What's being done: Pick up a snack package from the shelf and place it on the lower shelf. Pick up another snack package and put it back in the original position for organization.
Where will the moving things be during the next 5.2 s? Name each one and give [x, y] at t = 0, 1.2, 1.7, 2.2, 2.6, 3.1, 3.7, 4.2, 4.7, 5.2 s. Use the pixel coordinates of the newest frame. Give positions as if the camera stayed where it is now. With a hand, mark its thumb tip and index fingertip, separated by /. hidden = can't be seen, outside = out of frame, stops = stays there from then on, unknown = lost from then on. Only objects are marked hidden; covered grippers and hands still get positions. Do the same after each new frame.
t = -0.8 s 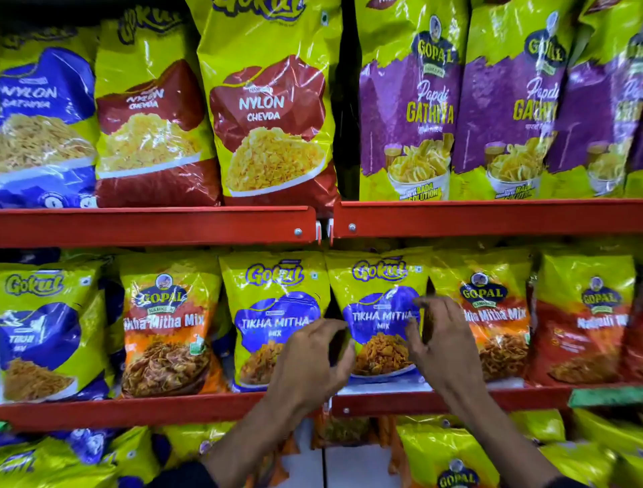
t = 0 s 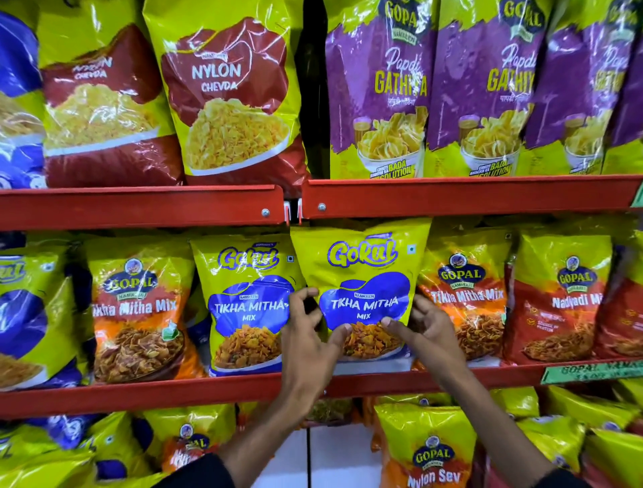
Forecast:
yellow and blue Gokul Tikha Mitha Mix packet: [362, 293] [312, 466] [314, 441] stops
yellow and orange Gopal Tikha Mitha Mix packet: [139, 310] [139, 310] [139, 310] [139, 310] [136, 308] [130, 313] [301, 312] [359, 292] [359, 300] [361, 300]
left hand: [354, 326]/[320, 298] [291, 472]/[286, 474] [243, 441]/[245, 400] [130, 350]/[95, 318] [127, 341]/[121, 333] [115, 364]/[92, 346] [289, 362]/[272, 345] [356, 323]/[339, 315] [358, 350]/[327, 314] [329, 267]/[330, 241]
right hand: [384, 324]/[389, 300] [326, 481]/[332, 474] [297, 405]/[293, 371] [161, 352]/[183, 312] [142, 338]/[162, 325] [145, 365]/[160, 339] [324, 361]/[333, 333] [379, 321]/[384, 303] [374, 334]/[387, 310] [397, 255]/[392, 243]

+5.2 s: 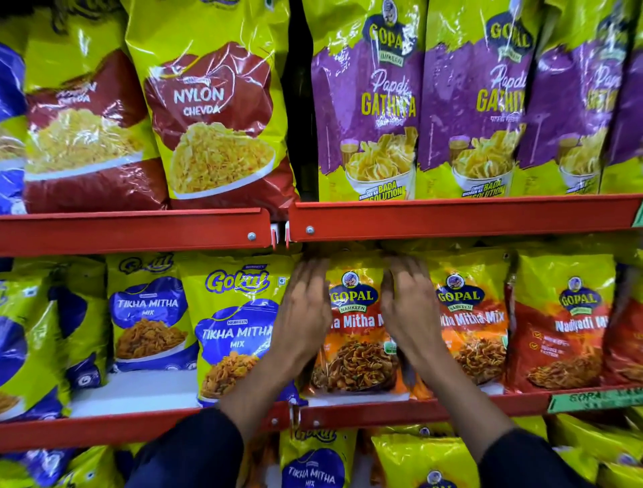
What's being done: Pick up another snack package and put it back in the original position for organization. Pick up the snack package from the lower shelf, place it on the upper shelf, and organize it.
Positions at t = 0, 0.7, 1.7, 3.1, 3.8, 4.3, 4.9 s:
yellow and blue Gokul Tikha Mitha Mix packet: [316, 467] [316, 467] outside [128, 379] [118, 340] stops
left hand: [321, 290]/[322, 262] [326, 316]/[326, 279] outside [101, 413]/[93, 400] [86, 350]/[65, 323] [84, 284]/[101, 276] [113, 359]/[107, 318]
right hand: [391, 277]/[386, 264] [370, 302]/[374, 264] outside [148, 403]/[160, 390] [138, 346]/[173, 316] [155, 264]/[156, 255] [131, 360]/[135, 315]

